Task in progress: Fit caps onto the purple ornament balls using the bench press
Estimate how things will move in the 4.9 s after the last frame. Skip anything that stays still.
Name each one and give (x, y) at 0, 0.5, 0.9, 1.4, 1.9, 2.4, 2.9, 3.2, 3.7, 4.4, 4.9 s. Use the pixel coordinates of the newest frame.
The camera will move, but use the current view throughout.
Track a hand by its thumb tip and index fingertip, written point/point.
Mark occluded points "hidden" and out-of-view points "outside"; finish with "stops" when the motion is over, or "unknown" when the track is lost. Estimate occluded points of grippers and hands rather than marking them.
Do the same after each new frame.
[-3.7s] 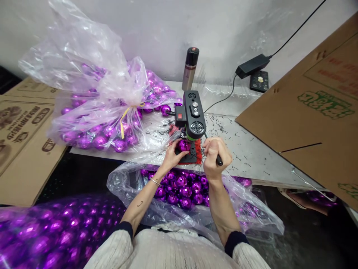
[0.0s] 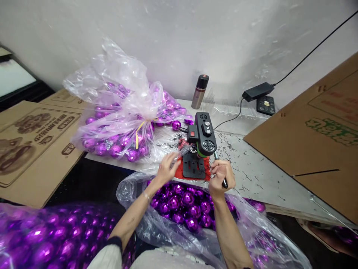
black press lever handle: (224, 182) (224, 182) (230, 177) (228, 179) (227, 179) (219, 184) (219, 184) (214, 185) (227, 180) (225, 181) (225, 182)
purple ornament ball: (176, 125) (176, 126) (188, 166) (193, 160) (196, 160) (197, 161) (196, 161) (196, 161) (189, 179) hidden hidden
purple ornament ball: hidden hidden hidden hidden hidden hidden hidden hidden hidden (160, 131) (178, 156)
left hand: (178, 162)/(178, 152) (180, 128)/(177, 124) (190, 169)/(185, 159) (196, 167)/(190, 154) (199, 168)/(193, 156) (199, 168)/(193, 156) (198, 168)/(193, 156) (198, 168)/(193, 156) (193, 189)/(186, 164) (164, 134)/(162, 126) (175, 153)/(176, 149)
right hand: (220, 167)/(210, 174) (220, 167)/(210, 175) (225, 160)/(214, 171) (222, 163)/(213, 171) (221, 164)/(212, 170) (215, 172)/(207, 176) (216, 175)/(206, 176) (213, 175)/(205, 177) (223, 163)/(212, 172) (221, 166)/(211, 174) (221, 166)/(211, 174)

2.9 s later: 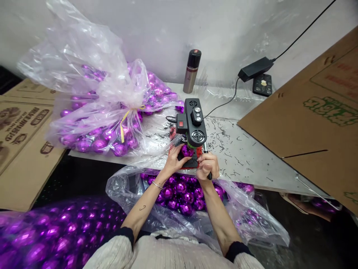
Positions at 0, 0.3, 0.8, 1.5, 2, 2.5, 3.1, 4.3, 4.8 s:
black press lever handle: (209, 174) (205, 174) (217, 171) (215, 172) (215, 172) (215, 173) (215, 173) (209, 174) (219, 169)
purple ornament ball: (188, 150) (187, 151) (180, 170) hidden hidden hidden hidden hidden hidden
purple ornament ball: hidden hidden hidden (149, 120) (169, 147) (183, 149) (187, 149) (188, 151) (187, 155)
left hand: (191, 157)/(185, 145) (190, 157)/(185, 145) (185, 178)/(178, 154) (154, 123)/(151, 116) (165, 144)/(167, 139) (187, 154)/(183, 143) (191, 156)/(185, 142) (191, 158)/(186, 144) (189, 163)/(186, 149)
right hand: (206, 165)/(197, 166) (203, 165)/(196, 167) (213, 154)/(203, 163) (211, 157)/(201, 165) (211, 157)/(201, 165) (209, 158)/(201, 164) (209, 158)/(201, 164) (206, 165)/(198, 166) (213, 154)/(202, 162)

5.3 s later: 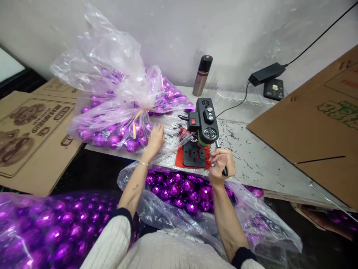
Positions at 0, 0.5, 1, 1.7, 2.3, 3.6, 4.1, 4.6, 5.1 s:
black press lever handle: (224, 170) (223, 170) (224, 170) (224, 170) (223, 170) (217, 172) (228, 169) (225, 172) (223, 172)
purple ornament ball: hidden (161, 127) (178, 143) (190, 151) (195, 151) (196, 151) (196, 171) hidden hidden
left hand: (161, 134)/(164, 127) (165, 130)/(161, 122) (178, 142)/(175, 133) (194, 158)/(189, 144) (198, 159)/(193, 144) (199, 159)/(195, 145) (195, 179)/(197, 163) (164, 127)/(165, 120) (167, 117)/(163, 111)
right hand: (221, 156)/(210, 163) (220, 156)/(210, 163) (220, 157)/(210, 163) (219, 157)/(210, 162) (219, 157)/(210, 162) (215, 163)/(206, 166) (224, 153)/(212, 161) (220, 156)/(210, 164) (219, 158)/(210, 164)

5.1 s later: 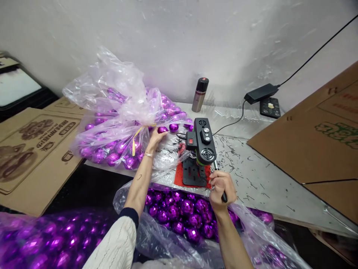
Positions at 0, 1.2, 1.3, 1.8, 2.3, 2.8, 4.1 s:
black press lever handle: (224, 196) (226, 193) (230, 192) (233, 190) (230, 192) (221, 195) (232, 189)
purple ornament ball: (162, 131) (192, 164) (192, 165) (195, 166) (196, 167) (196, 168) (192, 173)
left hand: (167, 132)/(164, 127) (195, 170)/(191, 159) (195, 171)/(191, 160) (197, 173)/(196, 161) (200, 173)/(195, 160) (199, 174)/(195, 160) (195, 182)/(191, 166)
right hand: (218, 180)/(209, 186) (221, 176)/(211, 183) (223, 173)/(212, 181) (225, 169)/(214, 178) (221, 174)/(213, 181) (216, 183)/(207, 185) (225, 171)/(215, 182)

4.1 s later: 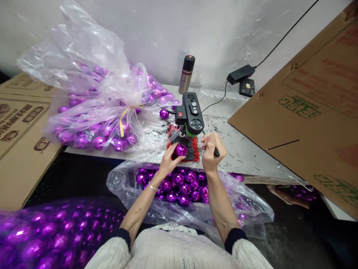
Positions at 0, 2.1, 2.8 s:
black press lever handle: (216, 152) (209, 158) (209, 157)
purple ornament ball: (164, 114) (165, 112) (169, 149)
left hand: (185, 158)/(180, 144) (169, 114)/(164, 109) (165, 148)/(170, 146)
right hand: (210, 138)/(202, 150) (204, 147)/(197, 155) (204, 147)/(197, 154)

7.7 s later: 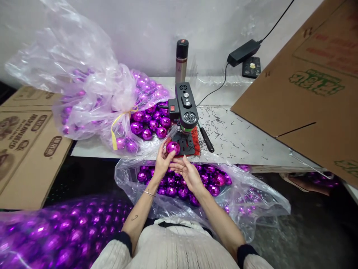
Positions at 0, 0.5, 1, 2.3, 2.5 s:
black press lever handle: (207, 140) (207, 140) (207, 140) (200, 155) (211, 150)
purple ornament ball: (173, 148) (179, 139) (183, 140) (185, 141) (184, 143)
left hand: (173, 151)/(167, 141) (182, 142)/(176, 134) (188, 145)/(181, 134) (189, 145)/(183, 134) (189, 151)/(182, 139)

